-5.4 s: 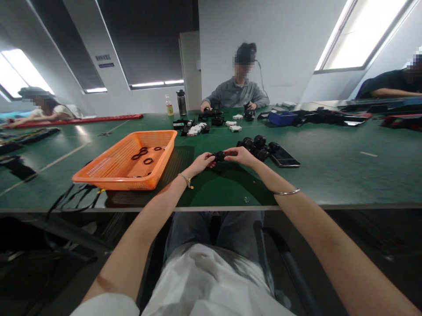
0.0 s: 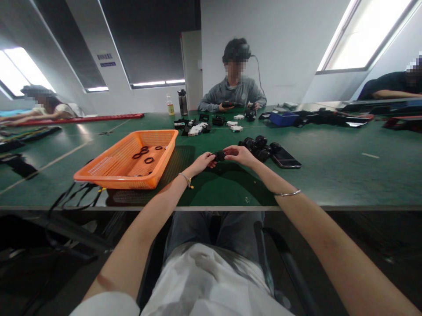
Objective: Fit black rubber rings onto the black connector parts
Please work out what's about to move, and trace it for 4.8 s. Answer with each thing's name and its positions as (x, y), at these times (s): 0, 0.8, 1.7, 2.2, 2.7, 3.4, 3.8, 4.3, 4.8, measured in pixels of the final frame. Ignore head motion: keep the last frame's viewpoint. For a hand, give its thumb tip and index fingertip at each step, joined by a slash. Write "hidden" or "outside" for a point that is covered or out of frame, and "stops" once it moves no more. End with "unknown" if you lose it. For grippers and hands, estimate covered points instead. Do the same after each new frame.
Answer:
right hand: (224, 159)/(222, 153) (223, 159)/(223, 153) (223, 158)/(222, 152) (224, 161)/(220, 152) (223, 157)/(220, 155) (220, 163)/(217, 152) (220, 162)/(216, 154) (218, 157)/(220, 161) (219, 163)/(216, 151)

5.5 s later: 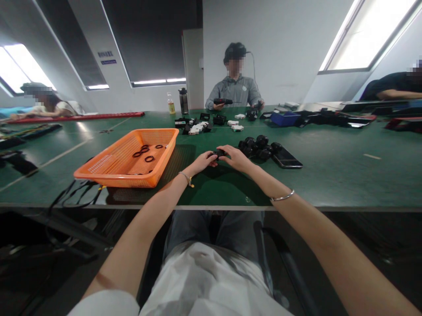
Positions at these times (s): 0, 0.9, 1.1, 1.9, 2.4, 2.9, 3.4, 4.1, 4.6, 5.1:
black connector part: (218, 154) (217, 153) (214, 157) (210, 156) (210, 157) (213, 152) stops
black rubber ring: (220, 153) (219, 151) (216, 155) (212, 155) (212, 156) (216, 151) stops
left hand: (217, 156)/(217, 156) (217, 153)/(215, 151) (206, 144)/(212, 155) (203, 144)/(211, 147) (207, 150)/(198, 140) (208, 146)/(201, 136) (210, 147)/(204, 140) (210, 148)/(207, 139) (211, 145)/(206, 139) (213, 149)/(208, 140)
right hand: (219, 158)/(214, 150) (218, 159)/(216, 150) (216, 162)/(212, 153) (212, 161)/(207, 153) (209, 162)/(207, 154) (213, 157)/(210, 149) (212, 160)/(206, 148) (211, 156)/(211, 157) stops

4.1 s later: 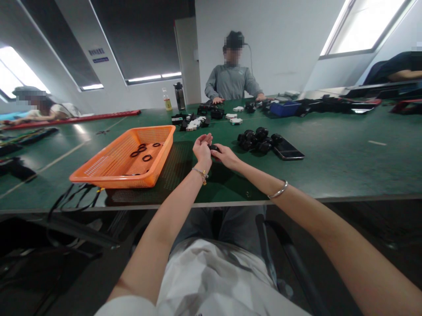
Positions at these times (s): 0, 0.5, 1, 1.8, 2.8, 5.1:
right hand: (209, 152)/(210, 152) (211, 152)/(210, 147) (210, 152)/(206, 146) (211, 149)/(210, 144) (211, 157)/(210, 147) (278, 132)/(282, 127)

